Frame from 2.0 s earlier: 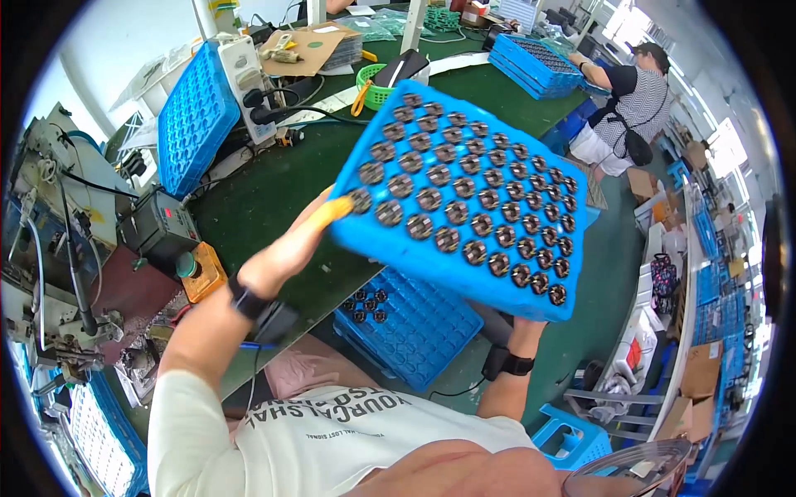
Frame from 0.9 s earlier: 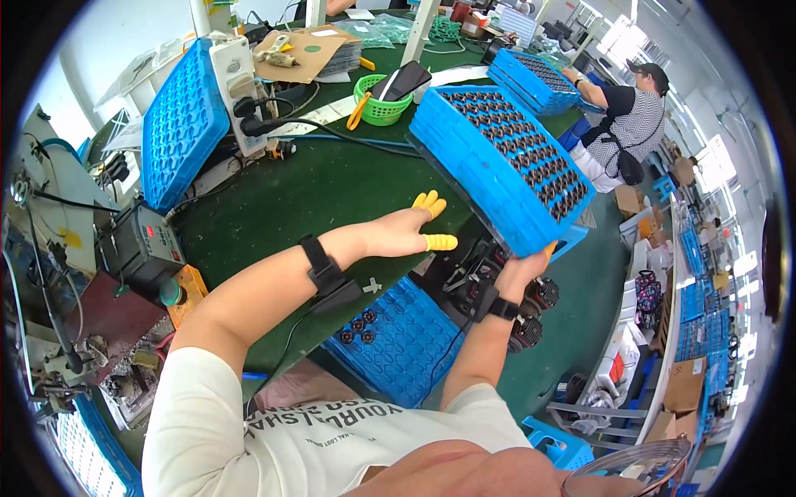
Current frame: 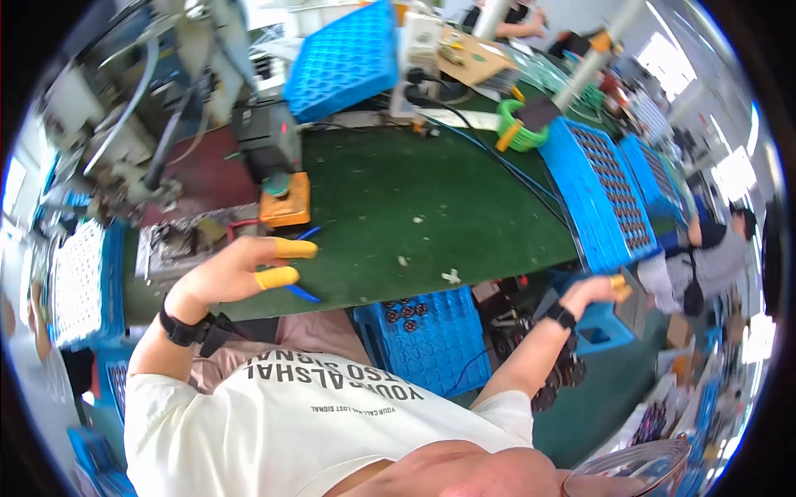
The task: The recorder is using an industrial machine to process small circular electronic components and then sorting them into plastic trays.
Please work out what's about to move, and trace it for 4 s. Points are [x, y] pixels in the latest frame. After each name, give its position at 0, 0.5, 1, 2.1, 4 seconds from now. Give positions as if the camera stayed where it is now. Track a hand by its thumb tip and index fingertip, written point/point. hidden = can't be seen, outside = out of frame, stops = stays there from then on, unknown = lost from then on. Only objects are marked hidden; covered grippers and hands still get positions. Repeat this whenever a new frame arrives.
clear plastic tray: [80, 281] [80, 281] [105, 267] [116, 437] [377, 222]
left hand: [295, 279]/[312, 252] [72, 298]/[72, 292] [61, 311]/[64, 320] unknown
right hand: [623, 281]/[628, 286] [346, 254]/[341, 237] [133, 308]/[127, 270] outside/[212, 488] [194, 248]/[199, 216]

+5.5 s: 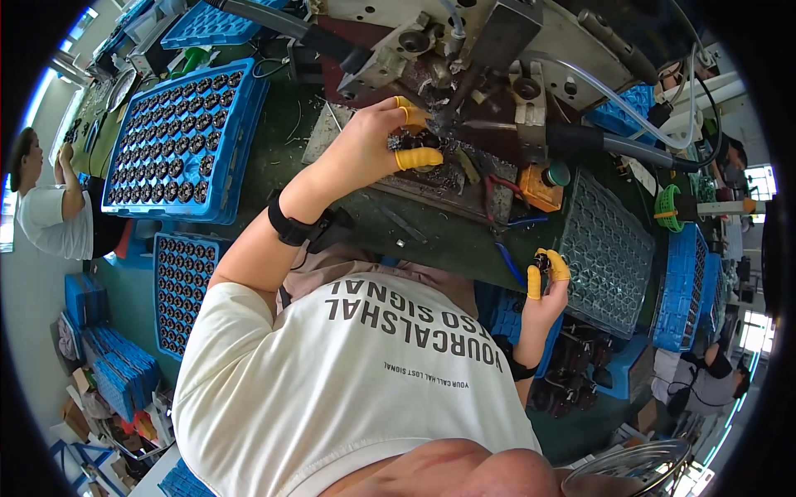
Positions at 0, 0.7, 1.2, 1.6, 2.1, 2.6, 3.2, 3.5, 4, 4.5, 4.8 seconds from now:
round black component: [544, 263] [552, 249] [534, 209] [539, 220] [503, 202] [545, 195] [603, 200] [583, 188] stops
round black component: [408, 140] [417, 149] [423, 146] [420, 148] [418, 148] [429, 147] stops
round black component: [206, 165] [206, 165] [206, 165] [206, 165] [206, 165] [206, 165] [197, 166] [196, 168] [197, 164] [213, 140] [222, 142]
left hand: [432, 162]/[423, 122] [438, 164]/[426, 126] [440, 168]/[430, 127] [433, 167]/[420, 126] [424, 161]/[423, 130] [367, 170]/[362, 130] [201, 175]/[198, 154] [199, 175]/[197, 153] [200, 170]/[195, 150] [221, 153]/[208, 127] [230, 153]/[216, 127]
right hand: [529, 265]/[548, 253] [535, 244]/[560, 231] [517, 214]/[547, 198] [518, 224]/[551, 208] [479, 212]/[514, 188] [541, 196]/[563, 179] [593, 204]/[605, 193] [576, 188]/[588, 180] [585, 197]/[591, 184] [559, 257]/[566, 242] [525, 244]/[529, 236]

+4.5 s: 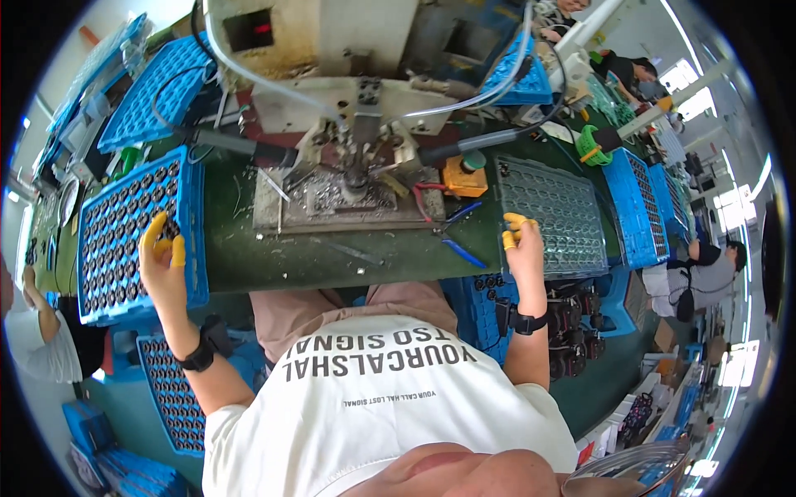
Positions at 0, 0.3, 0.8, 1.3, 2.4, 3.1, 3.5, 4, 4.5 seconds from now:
round black component: [354, 178] [354, 178] [354, 178] [354, 178] [437, 242] [469, 183] [469, 174] [528, 182] [521, 171]
round black component: [169, 230] [178, 229] [197, 226] [209, 232] [350, 180] [358, 181] stops
round black component: [172, 278] [172, 278] [172, 278] [172, 278] [172, 278] [172, 278] [171, 275] [160, 270] [156, 249]
left hand: [179, 241]/[162, 219] [187, 238]/[169, 217] [208, 234]/[191, 214] [220, 241]/[204, 218] [359, 196]/[342, 167] [298, 212]/[286, 186] [169, 271]/[167, 258] [150, 278]/[142, 267] [163, 256]/[144, 236]
right hand: [507, 234]/[508, 219] [469, 234]/[470, 225] [417, 242]/[412, 232] [400, 237]/[403, 218] [422, 251]/[442, 233] [460, 186]/[475, 166] [471, 183]/[483, 162] [517, 181]/[525, 169] [513, 176]/[526, 163]

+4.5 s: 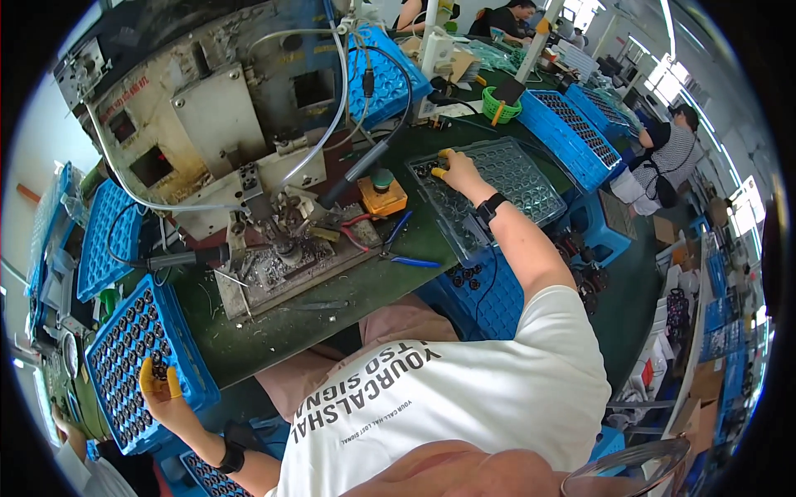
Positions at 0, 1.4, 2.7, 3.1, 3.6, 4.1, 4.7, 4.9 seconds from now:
round black component: [285, 246] [285, 246] [287, 243] [292, 242] [350, 223] [382, 195] [397, 191] [430, 152]
round black component: [160, 369] [180, 345] [184, 345] [187, 333] [276, 253] [285, 248] stops
left hand: [169, 373]/[147, 362] [194, 348]/[173, 339] [197, 348]/[175, 338] [202, 333]/[179, 320] [295, 253]/[271, 234] [307, 257]/[275, 233] [168, 385]/[159, 374] [170, 405]/[161, 391]
right hand: [437, 171]/[444, 153] [362, 283]/[356, 273] [286, 257]/[291, 226] [285, 258]/[290, 222] [343, 238]/[348, 205] [374, 206]/[381, 180] [394, 194]/[397, 170] [431, 162]/[432, 143]

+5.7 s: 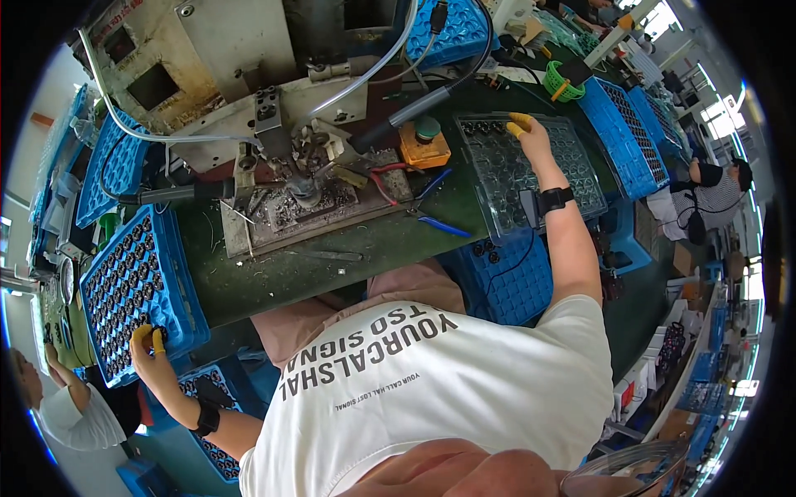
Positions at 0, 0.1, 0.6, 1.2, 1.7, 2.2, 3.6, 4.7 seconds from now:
round black component: [302, 186] [302, 186] [302, 186] [302, 186] [302, 186] [302, 186] [312, 185] [393, 181]
round black component: [154, 337] [154, 333] [153, 301] [139, 302] [150, 305] [160, 291] [170, 288] [294, 190]
left hand: [153, 335]/[146, 328] [152, 328]/[144, 322] [151, 293]/[144, 280] [169, 282]/[155, 266] [189, 278]/[163, 267] [185, 286]/[160, 275] [190, 289]/[165, 275] [330, 194]/[297, 163]
right hand: [507, 126]/[510, 114] [516, 126]/[516, 114] [377, 239]/[374, 230] [378, 226]/[374, 221] [380, 224]/[375, 219] [373, 234]/[369, 227] [311, 200]/[310, 168] [382, 196]/[396, 166]

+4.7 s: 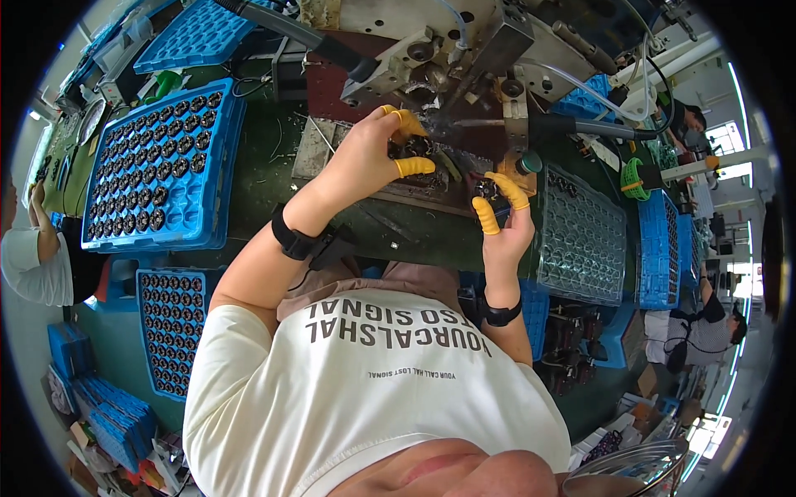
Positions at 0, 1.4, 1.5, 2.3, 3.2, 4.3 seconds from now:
round black component: [488, 190] [594, 194] [596, 198] [581, 196] stops
round black component: [160, 195] [151, 197] [151, 195] [181, 154] [218, 152] [223, 153]
left hand: [432, 170]/[414, 126] [159, 192]/[148, 180] [159, 190]/[148, 179] [189, 159]/[175, 138] [230, 161]/[216, 135] [232, 166]/[217, 142]
right hand: [471, 197]/[496, 179] [587, 195]/[599, 188] [590, 200]/[601, 193] [587, 201]/[592, 189] [466, 228]/[470, 219] [418, 165]/[432, 142]

